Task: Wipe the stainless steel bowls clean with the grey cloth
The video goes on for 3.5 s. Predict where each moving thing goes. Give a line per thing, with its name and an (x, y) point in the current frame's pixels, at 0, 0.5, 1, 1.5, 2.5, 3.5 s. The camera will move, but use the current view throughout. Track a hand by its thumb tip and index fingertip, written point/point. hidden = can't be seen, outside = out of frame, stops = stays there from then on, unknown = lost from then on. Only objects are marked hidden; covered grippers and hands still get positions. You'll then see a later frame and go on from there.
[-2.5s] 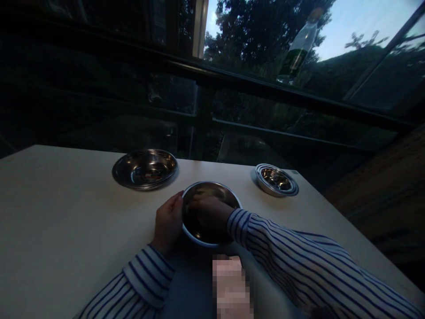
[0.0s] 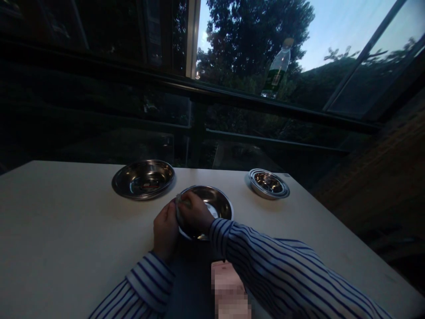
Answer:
stainless steel bowl with sticker: (205, 214) (203, 215) (205, 217) (206, 217) (209, 224) (208, 222)
grey cloth: (180, 209) (216, 225) (182, 212) (200, 220) (205, 191) (186, 223)
right hand: (182, 204)/(181, 201) (220, 230)/(220, 232) (185, 217)/(179, 213) (206, 223)/(202, 220) (193, 209)/(194, 207) (192, 233)/(184, 226)

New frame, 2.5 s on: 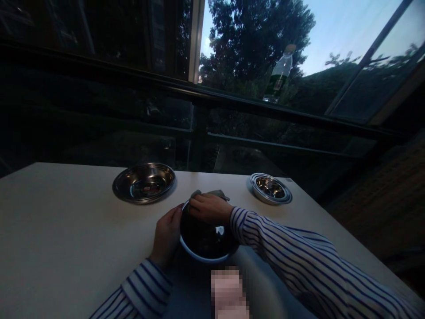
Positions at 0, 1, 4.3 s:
stainless steel bowl with sticker: (210, 229) (209, 228) (203, 222)
grey cloth: (206, 196) (186, 228) (185, 236)
left hand: (184, 208)/(188, 204) (182, 208)/(187, 205) (174, 207)/(179, 203)
right hand: (194, 213)/(194, 212) (192, 239)/(184, 232) (188, 240)/(185, 237)

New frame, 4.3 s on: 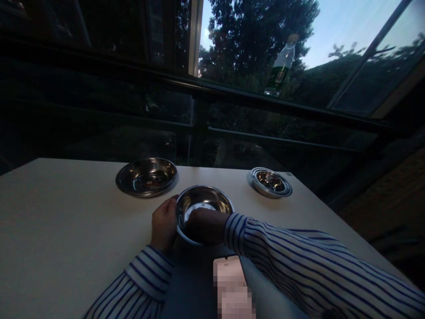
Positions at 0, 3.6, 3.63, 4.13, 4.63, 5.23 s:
grey cloth: (188, 228) (195, 226) (191, 225) (182, 205) (195, 199) (207, 194)
right hand: (191, 231)/(187, 229) (190, 227)/(189, 221) (188, 226)/(188, 221) (184, 202)/(183, 199) unknown

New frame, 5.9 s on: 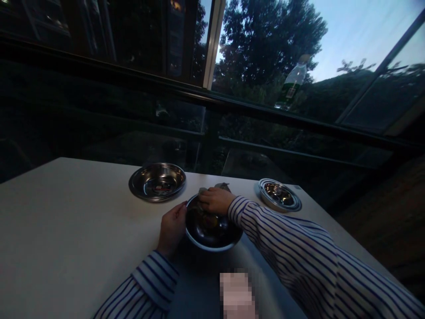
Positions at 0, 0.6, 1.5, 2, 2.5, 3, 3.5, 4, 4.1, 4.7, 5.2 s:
grey cloth: (208, 195) (203, 235) (228, 226) (197, 210) (204, 234) (211, 213) (217, 210) (212, 222) (213, 222) (213, 204) (213, 203)
right hand: (206, 206)/(205, 207) (207, 245)/(208, 249) (228, 230)/(229, 230) (199, 214)/(194, 209) (206, 239)/(206, 240) (209, 222)/(207, 213) (214, 208)/(210, 198) (221, 234)/(207, 213) (221, 224)/(208, 211) (215, 215)/(206, 201) (216, 208)/(209, 200)

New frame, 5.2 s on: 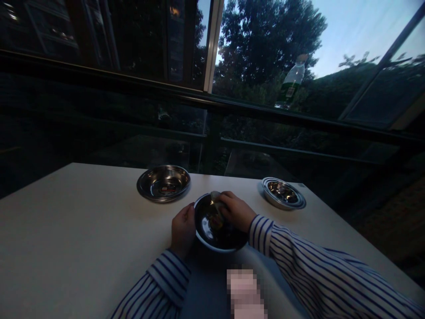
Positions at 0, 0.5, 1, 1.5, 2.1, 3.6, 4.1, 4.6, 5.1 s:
grey cloth: (217, 203) (201, 205) (199, 206) (199, 216) (194, 226) (221, 228) (204, 215) (219, 233) (207, 206)
right hand: (220, 207)/(213, 199) (203, 208)/(200, 197) (201, 205)/(198, 197) (198, 222)/(197, 225) (198, 231)/(200, 237) (229, 234)/(226, 230) (205, 219)/(202, 217) (225, 240)/(224, 238) (209, 212)/(207, 211)

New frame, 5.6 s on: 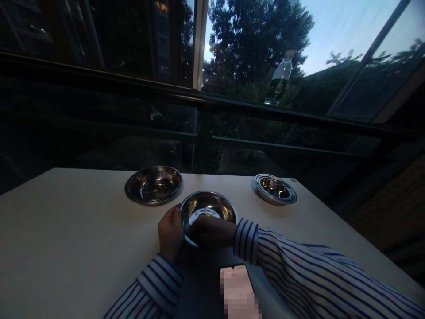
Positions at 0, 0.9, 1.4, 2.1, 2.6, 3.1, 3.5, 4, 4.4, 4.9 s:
grey cloth: (208, 204) (220, 201) (188, 226) (217, 203) (216, 201) (189, 214) (212, 205) (220, 227) (239, 207) (255, 221)
left hand: (179, 208)/(184, 205) (183, 206)/(188, 203) (183, 208)/(188, 204) (185, 207)/(189, 204) (184, 206)/(190, 204) (183, 207)/(187, 204) (185, 206)/(190, 204) (181, 207)/(186, 204) (179, 205)/(184, 201) (181, 210)/(186, 217)

